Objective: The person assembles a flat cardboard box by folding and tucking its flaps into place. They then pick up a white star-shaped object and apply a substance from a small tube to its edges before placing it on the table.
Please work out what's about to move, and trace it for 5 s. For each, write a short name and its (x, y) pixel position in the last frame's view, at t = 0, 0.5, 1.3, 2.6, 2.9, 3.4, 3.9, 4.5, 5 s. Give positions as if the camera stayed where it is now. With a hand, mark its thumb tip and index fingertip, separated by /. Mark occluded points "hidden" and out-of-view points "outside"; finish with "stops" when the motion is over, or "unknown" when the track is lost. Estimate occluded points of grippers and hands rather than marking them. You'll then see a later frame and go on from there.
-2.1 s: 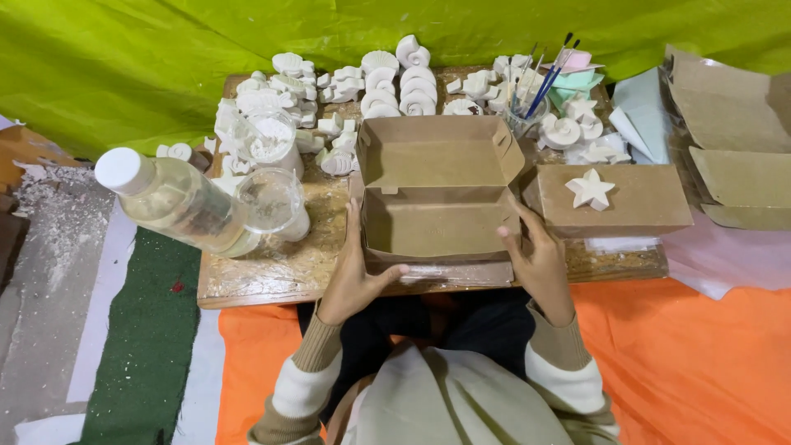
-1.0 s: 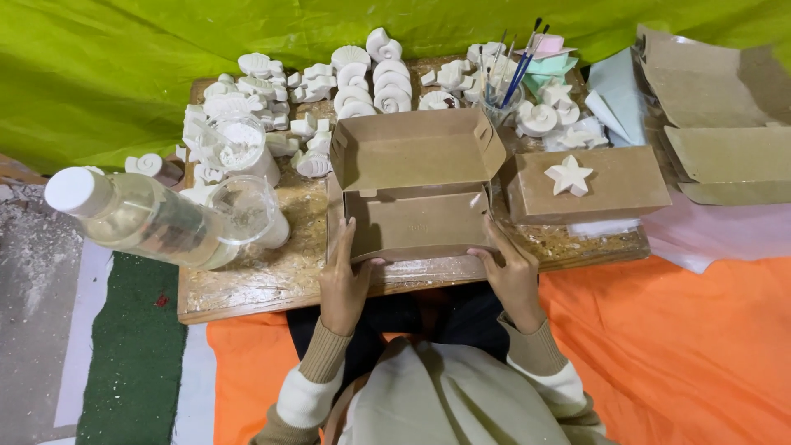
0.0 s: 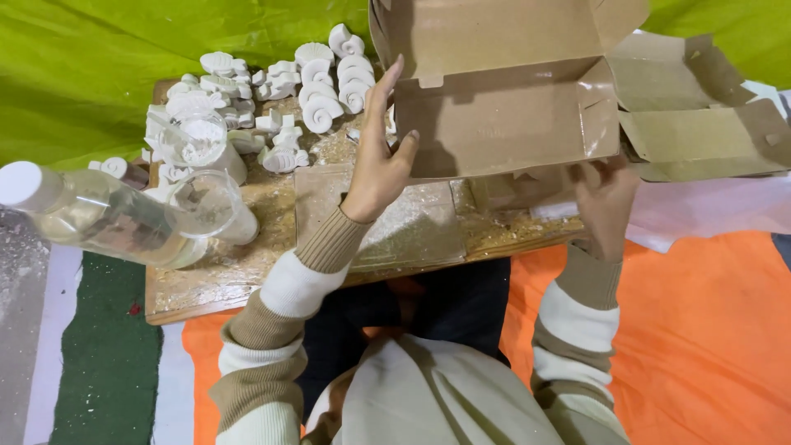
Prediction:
open brown cardboard box: (504, 77) (604, 89) (569, 114) stops
white plaster star: (581, 185) (633, 201) (610, 166) (562, 159) (560, 160) (553, 166) (553, 163) (555, 157) (561, 150)
glass jar of paintbrushes: (454, 104) (454, 104) (454, 104) (447, 101) (447, 100) (452, 87) (458, 90) (458, 94) (453, 114)
left hand: (407, 143)/(401, 64) (491, 155)/(500, 69) (502, 158)/(501, 104) (456, 119)/(416, 72) (459, 117)/(419, 76) (454, 109)/(436, 80) (465, 106)/(444, 80) (457, 111)/(436, 76) (513, 133)/(466, 114)
right hand: (573, 169)/(584, 146) (609, 188)/(645, 183) (586, 172)/(654, 149) (540, 172)/(585, 139) (537, 172)/(580, 137) (534, 178)/(573, 145) (531, 176)/(572, 141) (534, 171)/(576, 135) (537, 162)/(581, 129)

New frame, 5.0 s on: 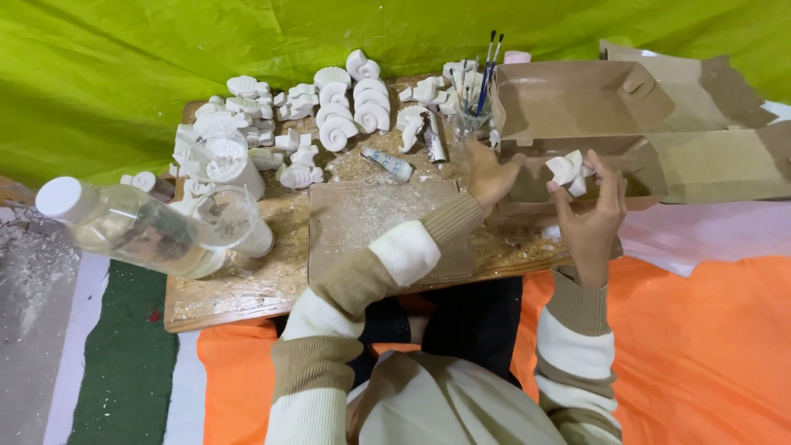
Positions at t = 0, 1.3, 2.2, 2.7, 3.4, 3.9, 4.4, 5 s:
open brown cardboard box: (573, 136) (549, 150) stops
white plaster star: (570, 172) (404, 231) (405, 229) (353, 255) (351, 263) (359, 259) (365, 257) (367, 257)
tube-like maroon and blue sandpaper roll: (388, 163) (388, 163) (383, 167) (423, 236) (382, 260) (381, 260) (385, 254) (387, 250)
left hand: (522, 155)/(477, 135) (348, 273)/(339, 246) (407, 241)/(405, 218) (358, 269)/(331, 218) (364, 277)/(352, 243) (374, 273)/(360, 242) stops
right hand: (546, 183)/(590, 152) (396, 251)/(399, 212) (388, 177)/(392, 176) (424, 231)/(436, 240) (376, 278)/(374, 271) (379, 276)/(368, 261) (386, 271)/(378, 264) (389, 269)/(382, 270)

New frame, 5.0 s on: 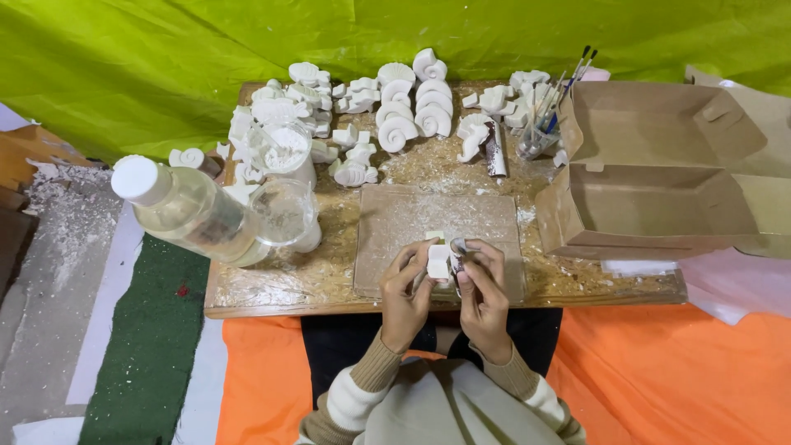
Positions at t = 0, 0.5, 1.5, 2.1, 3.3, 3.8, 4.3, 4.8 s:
white plaster star: (439, 258) (441, 261) (442, 261) (436, 257) (423, 261) (426, 261) (432, 271) (432, 271)
tube-like maroon and blue sandpaper roll: (459, 253) (461, 251) (461, 255) (469, 232) (475, 224) (466, 240) (458, 257) (462, 264)
left hand: (447, 273)/(438, 245) (448, 274)/(439, 245) (449, 274)/(441, 248) (448, 273)/(433, 243) (409, 257)/(415, 241) (420, 265)/(387, 221) (421, 276)/(423, 243) (420, 276)/(429, 245)
right hand: (462, 273)/(453, 273) (465, 267)/(452, 266) (468, 270)/(454, 257) (442, 259)/(472, 213) (459, 238)/(475, 205) (465, 246)/(468, 222) (450, 267)/(439, 259) (457, 268)/(442, 259)

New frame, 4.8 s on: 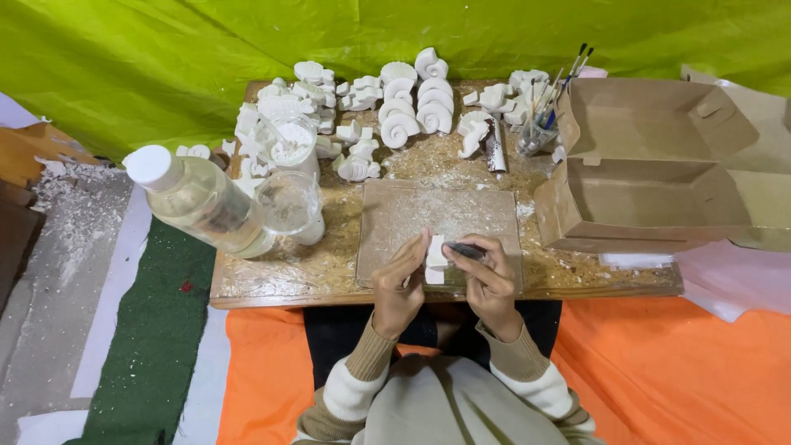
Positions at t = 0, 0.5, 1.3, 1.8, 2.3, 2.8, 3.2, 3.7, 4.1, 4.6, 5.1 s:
white plaster star: (435, 257) (437, 256) (440, 258) (439, 262) (438, 259) (422, 246) (412, 247) (422, 251) stops
tube-like maroon and blue sandpaper roll: (465, 250) (465, 246) (464, 239) (464, 230) (465, 221) (471, 217) (467, 225) (452, 233) (464, 235) (465, 234) (455, 238)
left hand: (423, 264)/(432, 232) (422, 263)/(435, 232) (426, 264)/(437, 236) (424, 266)/(435, 236) (420, 265)/(419, 226) (426, 263)/(416, 216) (403, 253)/(419, 234) (415, 260)/(412, 216) (424, 267)/(420, 219) stops
right hand: (459, 254)/(445, 246) (458, 253)/(446, 244) (460, 249)/(449, 243) (458, 257)/(469, 224) (440, 240)/(458, 200) (462, 214)/(465, 204) (465, 234)/(463, 227) (453, 247)/(442, 236) (462, 238)/(445, 232) (467, 239)/(447, 234) (458, 245)/(438, 242)

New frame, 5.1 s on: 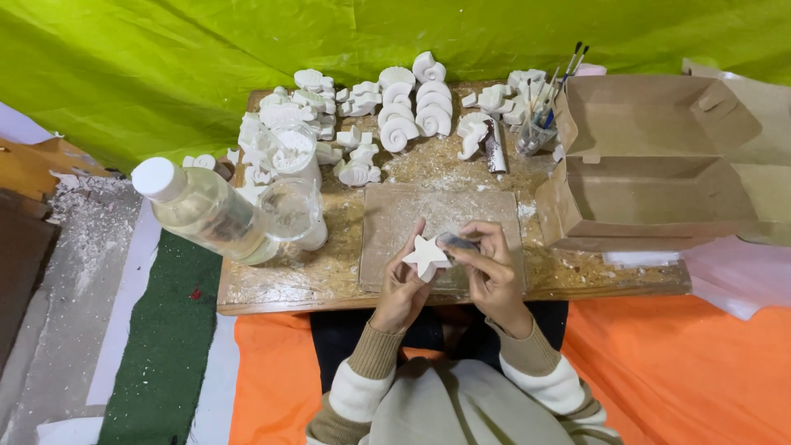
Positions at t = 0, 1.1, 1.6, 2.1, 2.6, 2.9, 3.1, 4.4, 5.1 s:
white plaster star: (426, 257) (429, 253) (419, 240) (422, 243) (425, 243) (430, 249) (430, 251) (435, 240) (437, 225)
tube-like maroon and blue sandpaper roll: (456, 244) (461, 236) (488, 240) (480, 250) (472, 250) (472, 252) (471, 250) (471, 241) (474, 229)
left hand: (426, 268)/(420, 222) (422, 261)/(424, 217) (407, 253)/(427, 221) (402, 244)/(429, 233) (432, 253)/(428, 236) (441, 256)/(438, 250) (443, 256)/(439, 249) (454, 252)/(440, 240) (456, 239)/(446, 233)
right hand: (460, 250)/(439, 247) (467, 242)/(445, 239) (500, 234)/(491, 219) (488, 249)/(477, 251) (473, 263)/(459, 250) (475, 263)/(458, 248) (475, 262)/(458, 247) (471, 258)/(465, 238) (473, 242)/(469, 221)

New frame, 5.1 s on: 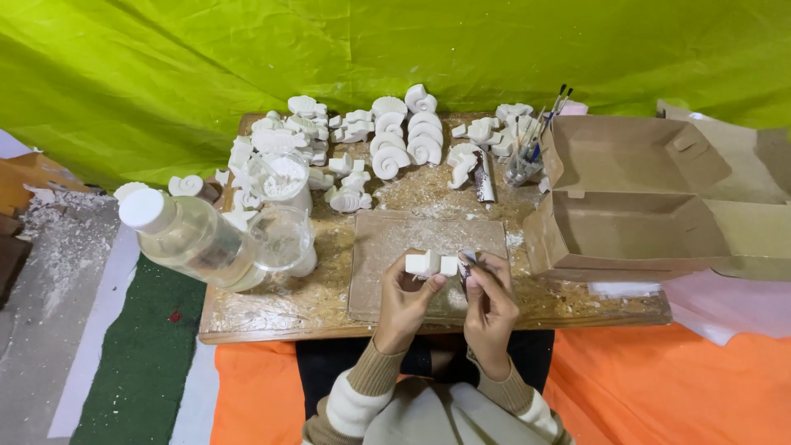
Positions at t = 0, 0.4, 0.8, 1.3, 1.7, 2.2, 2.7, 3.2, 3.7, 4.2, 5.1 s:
white plaster star: (430, 263) (423, 257) (421, 257) (440, 271) (443, 273) (442, 268) (440, 270) (443, 274) (441, 276) stops
tube-like maroon and blue sandpaper roll: (467, 267) (477, 273) (490, 254) (469, 264) (474, 264) (473, 268) (488, 261) (482, 265) (506, 258) (482, 275) (481, 261)
left hand: (450, 278)/(439, 271) (435, 265)/(435, 261) (406, 256)/(426, 259) (419, 260)/(443, 237) (425, 262)/(448, 243) (426, 260)/(444, 235) (448, 281)/(436, 261) (454, 284)/(443, 266) (450, 283)/(436, 274) (448, 281)/(447, 272) (460, 292)/(446, 275)
right hand: (466, 280)/(462, 260) (486, 268)/(476, 256) (494, 262)/(483, 258) (471, 270)/(454, 265) (477, 263)/(455, 261) (469, 269)/(454, 267) (494, 272)/(479, 260) (481, 271)/(467, 262) (503, 266)/(485, 256) (479, 279)/(454, 264) (485, 269)/(467, 259)

